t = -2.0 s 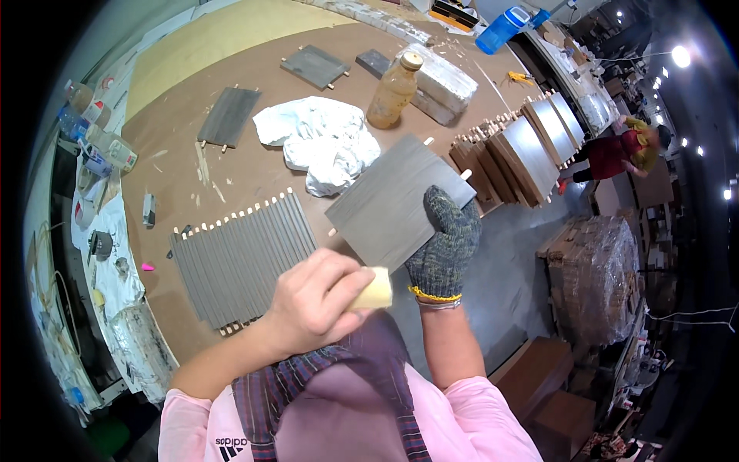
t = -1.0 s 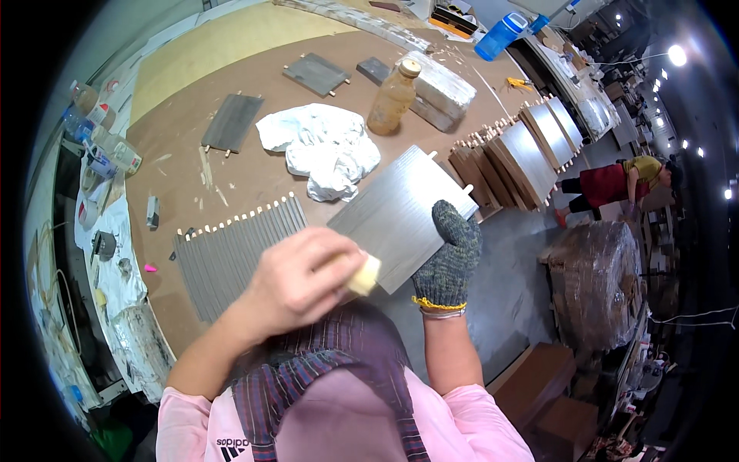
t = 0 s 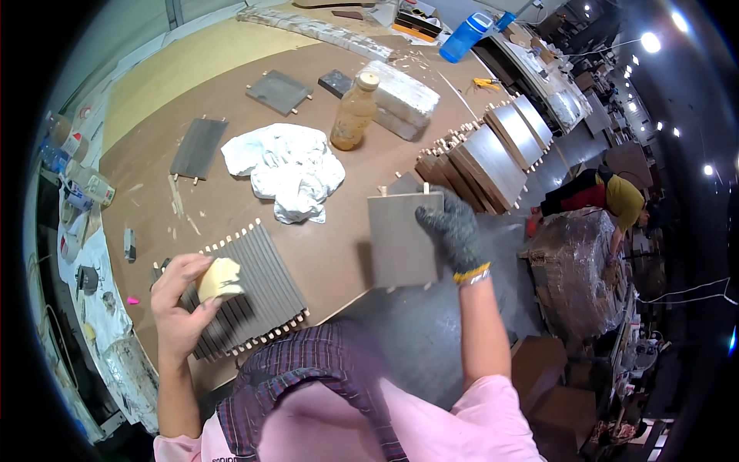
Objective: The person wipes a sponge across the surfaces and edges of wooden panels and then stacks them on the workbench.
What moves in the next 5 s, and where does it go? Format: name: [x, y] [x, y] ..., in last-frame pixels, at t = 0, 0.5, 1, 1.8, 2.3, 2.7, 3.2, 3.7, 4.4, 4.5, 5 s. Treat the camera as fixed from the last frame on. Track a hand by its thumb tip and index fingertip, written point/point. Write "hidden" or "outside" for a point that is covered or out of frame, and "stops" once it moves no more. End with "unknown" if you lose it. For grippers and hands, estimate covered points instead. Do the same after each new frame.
yellow sanding sponge: [219, 280] [217, 290] [219, 291] [252, 283] [282, 292] [314, 297] [327, 316] [254, 228] [332, 317] [304, 309] [326, 305]
grey wooden panel with dowels: [406, 239] [427, 210] [418, 214] stops
grey wooden panel with dowels: [284, 266] [284, 266] [284, 266] [310, 287] [310, 281] [306, 275] [302, 286] [299, 298] [312, 246] [319, 244] [320, 241]
left hand: [219, 302]/[210, 264] [216, 311]/[203, 276] [218, 314]/[205, 279] [239, 301]/[243, 255] [283, 313]/[271, 275] [312, 314]/[309, 276] [317, 331]/[319, 297] [255, 241]/[244, 205] [319, 333]/[326, 303] [297, 325]/[296, 293] [311, 321]/[315, 293]
right hand: [419, 216]/[418, 196] [419, 183]/[420, 164] [281, 278]/[287, 250] [352, 279]/[324, 274] [350, 244]/[301, 236] [303, 277]/[291, 240] [304, 306]/[281, 273] [322, 264]/[272, 263] [351, 210]/[304, 206] [361, 207]/[314, 199] [358, 216]/[314, 204]

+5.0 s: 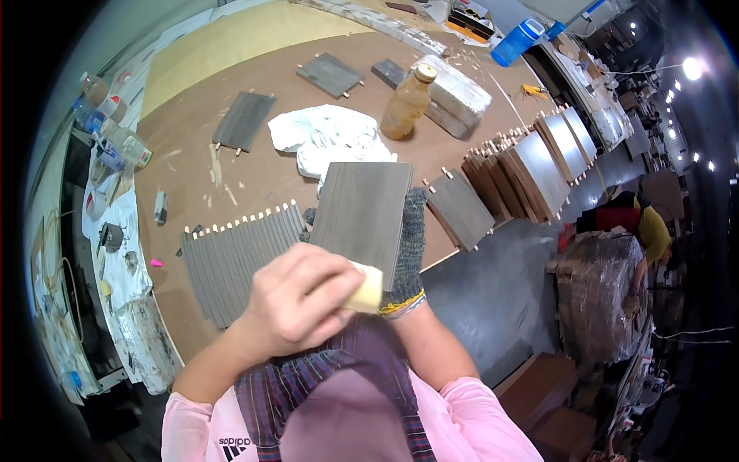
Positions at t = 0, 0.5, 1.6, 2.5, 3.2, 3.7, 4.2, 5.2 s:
yellow sanding sponge: [364, 289] [323, 272] [374, 275] [311, 224] [311, 224] [310, 309] [317, 312] [367, 281]
grey wooden panel with dowels: [361, 225] [384, 221] [362, 237] [371, 271] [368, 285] [387, 262] [404, 237] [385, 236]
left hand: [344, 303]/[355, 275] [301, 283]/[308, 257] [378, 287]/[361, 246] [315, 237]/[298, 206] [313, 237]/[300, 200] [305, 325]/[309, 288] [311, 324]/[315, 290] [358, 278]/[373, 257]
right hand: [402, 204]/[358, 188] [431, 207]/[380, 179] [330, 295]/[321, 260] [388, 323]/[360, 239] [411, 265]/[368, 237] [415, 251]/[398, 216] [439, 228]/[426, 200] [379, 254]/[362, 244]

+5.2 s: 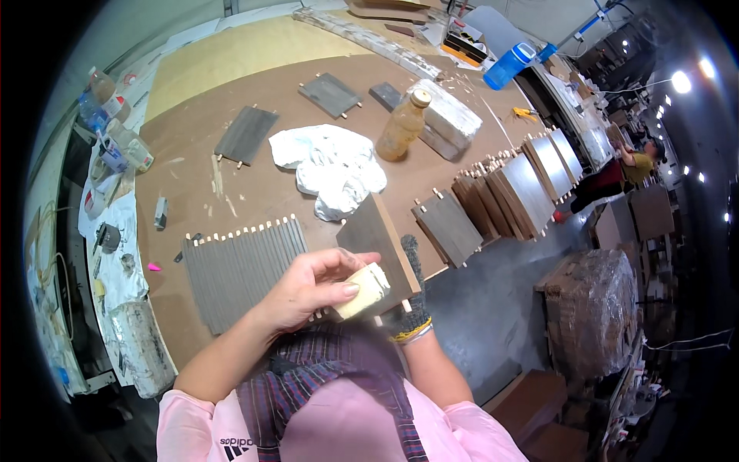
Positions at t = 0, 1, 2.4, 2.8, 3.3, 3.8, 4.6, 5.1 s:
yellow sanding sponge: [363, 291] [392, 303] [357, 252] [369, 255] [330, 238] [303, 225] [358, 334] [392, 361]
grey wooden panel with dowels: [379, 252] [359, 252] [387, 263] [387, 270] [363, 277] [363, 304] [424, 377] [448, 387]
left hand: [355, 288]/[369, 270] [392, 316]/[392, 281] [357, 260]/[351, 233] [372, 273]/[359, 235] [328, 251]/[318, 216] [296, 219]/[303, 209] [351, 331]/[359, 318] [389, 360]/[393, 346]
right hand: [373, 269]/[357, 259] [348, 299]/[338, 271] [363, 313]/[375, 246] [359, 313]/[389, 243] [338, 339]/[372, 227] [360, 346]/[360, 271] [440, 372]/[415, 362] [465, 378]/[439, 371]

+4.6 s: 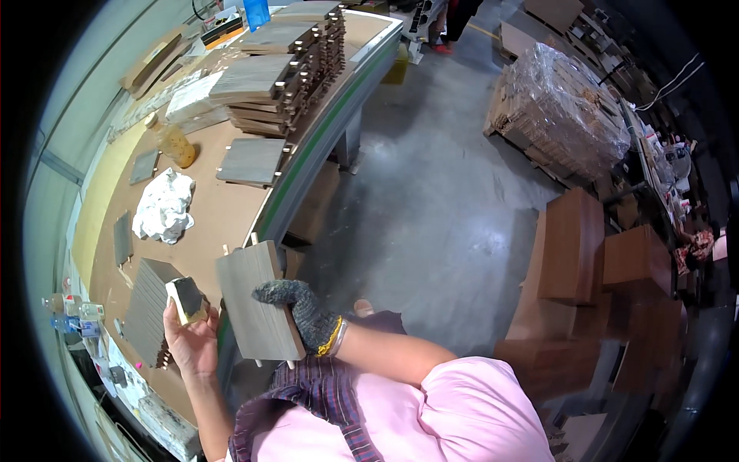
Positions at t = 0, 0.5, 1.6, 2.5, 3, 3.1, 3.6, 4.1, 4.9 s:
yellow sanding sponge: [186, 299] [224, 305] [266, 289] [250, 319] [236, 334] [224, 333] [171, 326] [144, 322] [125, 289]
grey wooden panel with dowels: [259, 303] [297, 299] hidden [312, 316] [282, 322] [267, 312] [180, 264] [138, 272] [127, 243]
left hand: [168, 299]/[179, 287] [203, 304]/[217, 291] [244, 286]/[255, 274] [230, 321]/[238, 308] [218, 338]/[226, 323] [205, 339]/[213, 322] [177, 339]/[163, 321] [157, 334]/[129, 313] [132, 304]/[115, 285]
right hand: [260, 288]/[245, 292] [297, 277]/[273, 287] unknown

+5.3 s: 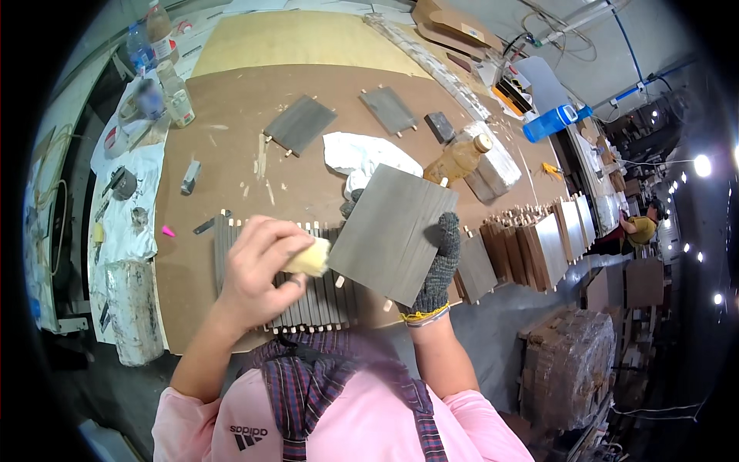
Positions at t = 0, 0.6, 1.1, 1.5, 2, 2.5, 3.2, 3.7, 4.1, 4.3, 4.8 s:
yellow sanding sponge: [308, 256] [281, 242] [299, 240] [303, 229] [279, 202] [327, 279] [305, 266] [395, 262] [451, 238] [453, 244] [448, 232]
grey wooden panel with dowels: [393, 234] [385, 237] [371, 255] [369, 265] [372, 274] [376, 261] [464, 256] [455, 261] [443, 267] stops
left hand: [296, 273]/[305, 240] [276, 266]/[268, 227] [293, 260]/[298, 217] [296, 245]/[305, 205] [266, 211]/[269, 175] [318, 287]/[319, 251] [289, 259]/[307, 243] [392, 252]/[400, 243] [449, 230]/[447, 231] [454, 233]/[451, 236] [449, 222]/[447, 226]
right hand: [453, 215]/[388, 184] [433, 236]/[394, 202] [404, 245]/[380, 218] [395, 256]/[382, 224] [395, 269]/[383, 236] [435, 242]/[390, 226] [439, 260]/[475, 229] [478, 290]/[490, 291] [456, 297]/[463, 286] [451, 301]/[468, 292] [455, 297]/[460, 291]

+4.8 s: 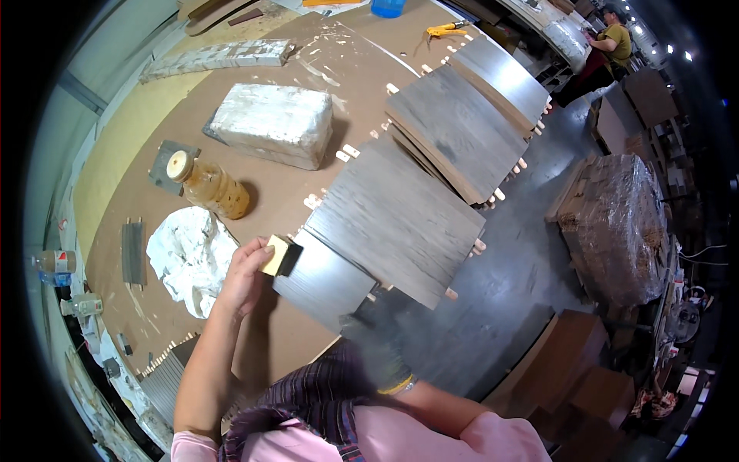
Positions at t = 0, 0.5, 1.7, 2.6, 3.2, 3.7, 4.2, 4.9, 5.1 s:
yellow sanding sponge: [282, 256] [219, 284] [183, 406] [178, 420] [174, 414] [186, 417] [206, 433] [150, 386] [131, 375]
grey wooden panel with dowels: hidden hidden [180, 405] [165, 443] [149, 450] [153, 438] [148, 434] [156, 459] [143, 459]
left hand: [270, 249]/[278, 248] [204, 280]/[222, 264] [172, 409]/[180, 385] [166, 424]/[176, 398] [180, 425]/[163, 401] [203, 422]/[174, 410] [209, 430]/[181, 419] [151, 387]/[130, 374] [141, 379]/[120, 368]
right hand: [342, 323]/[365, 296] [310, 351]/[320, 328] [220, 378]/[220, 352] [223, 390]/[205, 376] [195, 404]/[184, 378] [210, 418]/[197, 394] [211, 423]/[194, 391] [210, 423]/[185, 393] [198, 420]/[176, 387]

